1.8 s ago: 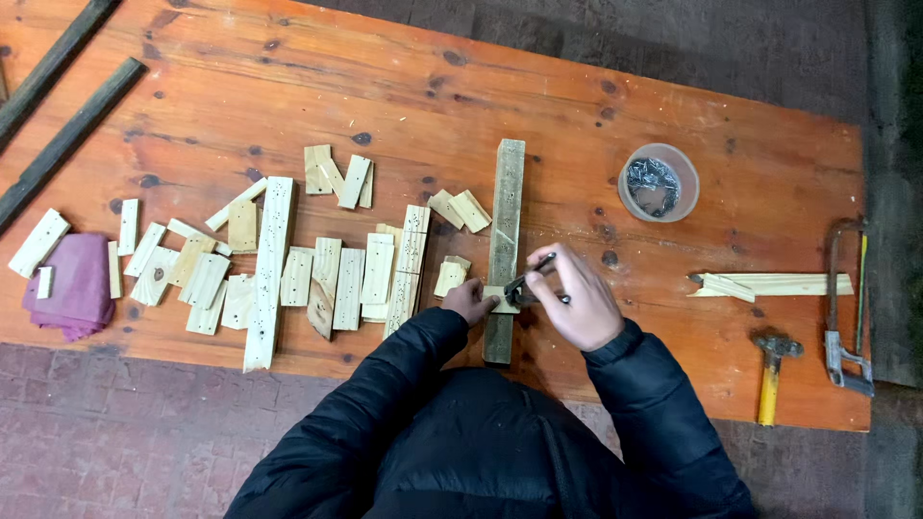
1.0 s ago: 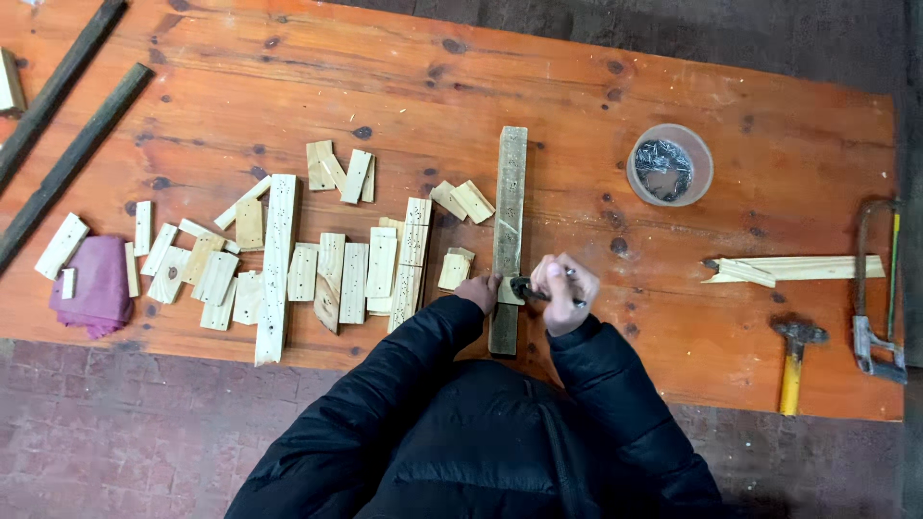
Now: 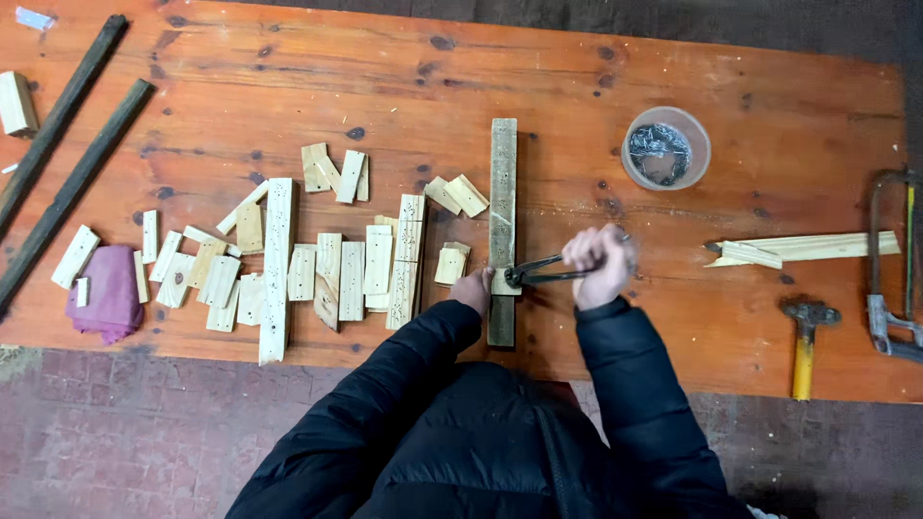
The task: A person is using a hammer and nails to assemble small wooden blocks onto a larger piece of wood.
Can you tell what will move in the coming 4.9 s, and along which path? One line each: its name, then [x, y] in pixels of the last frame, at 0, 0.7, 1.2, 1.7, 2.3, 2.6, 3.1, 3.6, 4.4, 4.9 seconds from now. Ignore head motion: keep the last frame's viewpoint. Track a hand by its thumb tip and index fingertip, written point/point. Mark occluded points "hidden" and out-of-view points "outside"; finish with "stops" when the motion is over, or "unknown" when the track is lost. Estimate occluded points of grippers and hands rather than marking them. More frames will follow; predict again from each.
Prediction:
long black metal pincers: [548, 270] [587, 264] [744, 101] [746, 100] [766, 144] [781, 152] [807, 174] [807, 176] [903, 150] outside
left hand: [491, 268]/[489, 281] [495, 265]/[489, 280] [492, 268]/[490, 285] [486, 277]/[480, 293] [480, 284]/[481, 296] [480, 287]/[481, 297] [479, 291]/[481, 296] [479, 292]/[481, 298] [586, 221]/[586, 223] [679, 164]/[679, 155]
right hand: [597, 238]/[598, 262] [689, 240]/[675, 260] [811, 65]/[772, 102] [784, 50]/[773, 60] [782, 119]/[796, 73] [797, 125]/[811, 75] [764, 165]/[760, 106] [760, 172]/[728, 126] [866, 152]/[869, 71] outside

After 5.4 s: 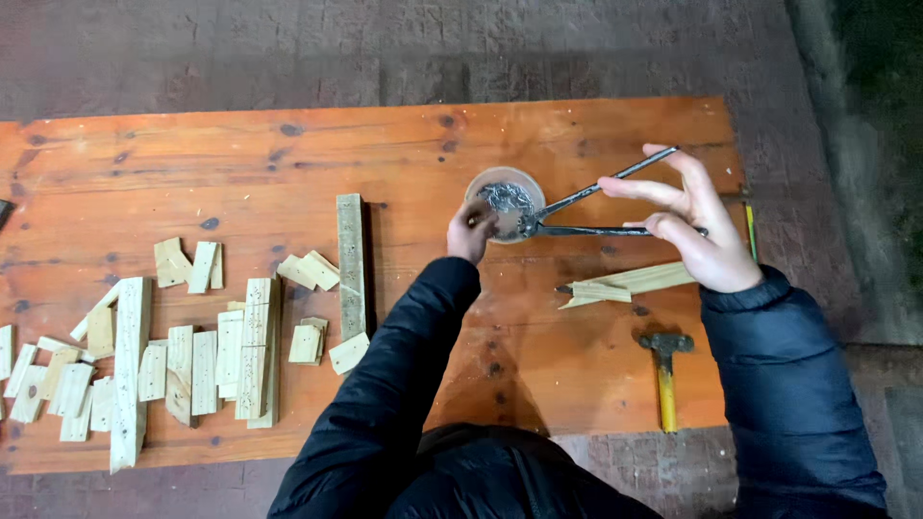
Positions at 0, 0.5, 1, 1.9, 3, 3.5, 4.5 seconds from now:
long black metal pincers: [591, 212] [596, 304] [534, 319] [576, 362] [564, 362] stops
long weathered wooden beam: [353, 291] [353, 291] [353, 291] [353, 291] [346, 303] [356, 298] [407, 304]
small pale wooden block: [349, 353] [349, 353] [349, 353] [319, 350] [296, 351] [327, 304] [294, 325]
left hand: [496, 217]/[489, 208] [420, 294]/[418, 285] [317, 368]/[319, 360] [307, 360]/[302, 358] [286, 347]/[292, 335] [313, 300]/[315, 288] [312, 347]/[320, 339]
right hand: [653, 226]/[651, 147] [617, 300]/[604, 259] [519, 330]/[539, 310] [523, 359]/[515, 332] [323, 395]/[329, 362] [349, 395]/[347, 360] [412, 402]/[427, 356]

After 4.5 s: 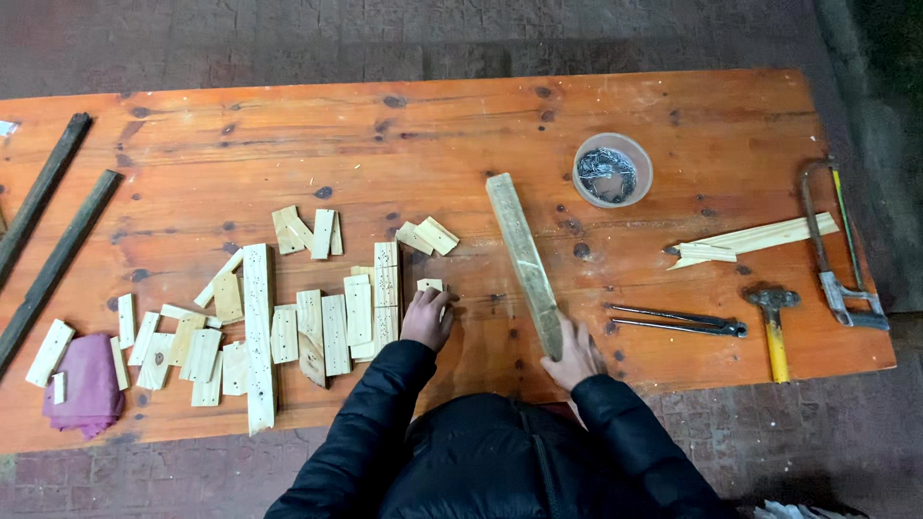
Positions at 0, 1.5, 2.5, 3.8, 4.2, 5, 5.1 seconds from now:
long weathered wooden beam: [526, 270] [511, 297] [525, 280] [502, 280] [508, 264] [526, 232] [526, 232]
small pale wooden block: [431, 288] hidden hidden [527, 311] [544, 316] [536, 325] [537, 326]
left hand: [447, 310]/[455, 302] [462, 329]/[480, 308] [448, 307]/[420, 274] [502, 340]/[490, 304] [526, 365]/[493, 320] [518, 326]/[514, 326] [522, 324]/[516, 326]
right hand: [545, 361]/[556, 317] [536, 313]/[524, 282] [513, 290]/[540, 278] [539, 314]/[536, 295] [557, 319]/[556, 302] [549, 327]/[549, 310] [548, 326]/[547, 308]

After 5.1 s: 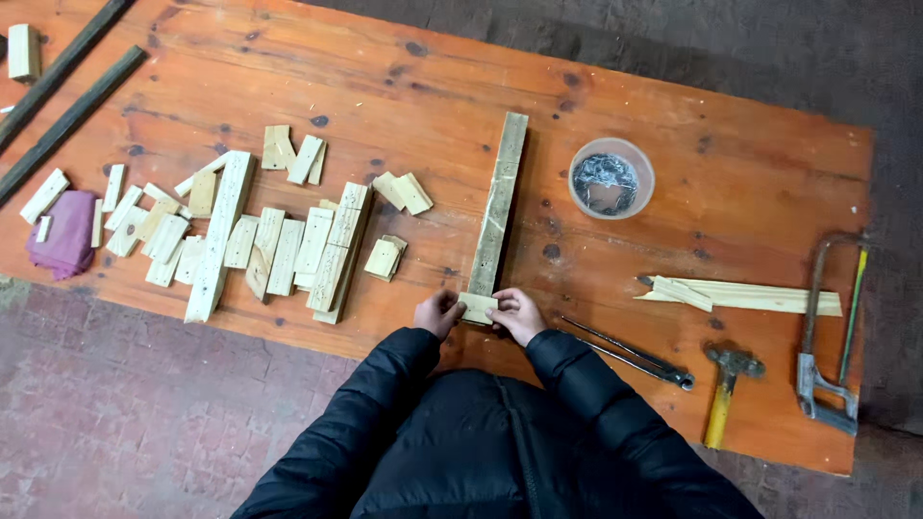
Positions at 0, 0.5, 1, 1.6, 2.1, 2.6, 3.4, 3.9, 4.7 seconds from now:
yellow-handled hammer: [724, 394] [724, 394] [724, 394] [724, 394] [724, 394] [727, 388] [649, 347] stops
left hand: [465, 303]/[460, 303] [463, 305]/[455, 289] [473, 323]/[483, 315] [471, 331]/[481, 313] [470, 333]/[484, 314] [473, 334]/[484, 315] [471, 335]/[478, 312] [470, 337]/[476, 313] [423, 346]/[419, 303]
right hand: [486, 311]/[494, 295] [485, 314]/[493, 298] [532, 307]/[533, 302] [586, 338]/[584, 323] [584, 318]/[590, 299] [706, 388]/[741, 391] [644, 360]/[654, 334] [570, 311]/[569, 299] [590, 218]/[589, 209]

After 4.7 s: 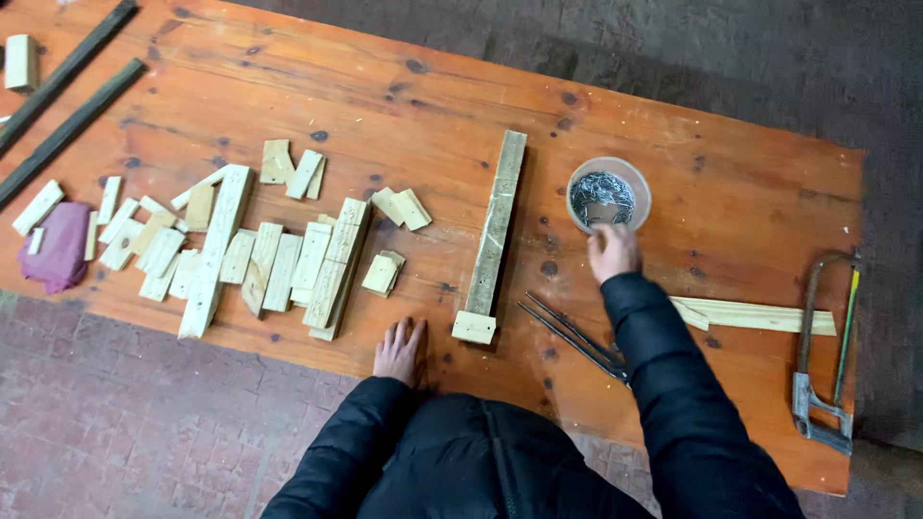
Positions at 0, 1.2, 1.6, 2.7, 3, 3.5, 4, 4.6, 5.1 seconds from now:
small pale wooden block: [475, 327] [475, 327] [475, 327] [477, 329] [479, 329] [480, 326] [480, 351] [481, 328] [480, 329]
left hand: [424, 365]/[420, 322] [424, 362]/[431, 311] [418, 367]/[426, 314] [471, 323]/[469, 321] [474, 327]/[471, 324] [477, 330]/[471, 327] [431, 306]/[432, 308] [472, 327]/[470, 326] [473, 325]/[471, 325]
right hand: [591, 240]/[590, 231] [603, 199]/[604, 186] [541, 273]/[542, 268] [481, 328]/[480, 323] [484, 329]/[480, 329] [489, 333]/[481, 322] [492, 369]/[489, 349] [487, 344]/[487, 319] [480, 327]/[481, 324]

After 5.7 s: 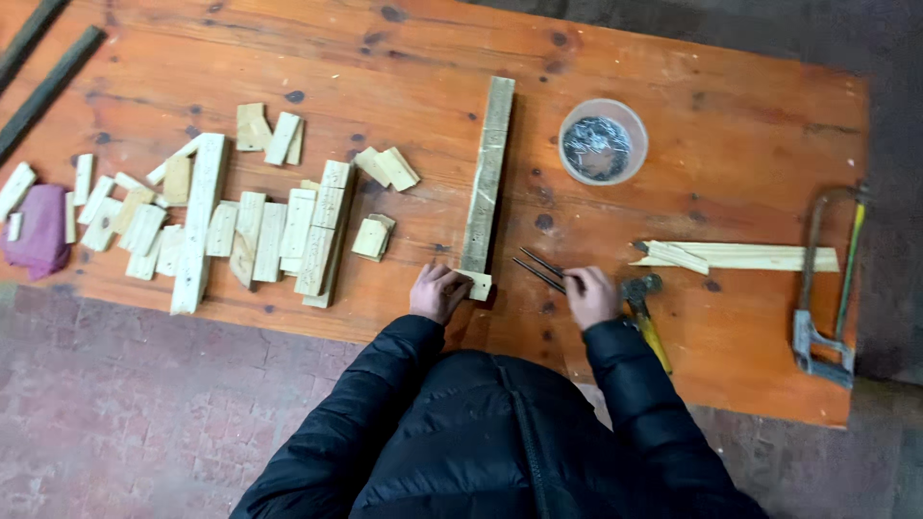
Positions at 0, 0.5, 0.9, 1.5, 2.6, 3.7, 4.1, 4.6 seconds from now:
yellow-handled hammer: [645, 320] [649, 315] [645, 301] [501, 299] [501, 297] [501, 298] [502, 295] [512, 296]
right hand: [564, 282]/[563, 276] [647, 319]/[665, 317] [643, 297]/[655, 310] [494, 302]/[514, 297] [495, 305]/[514, 309] [497, 306]/[515, 311] [495, 308]/[514, 312] [508, 303]/[523, 310]

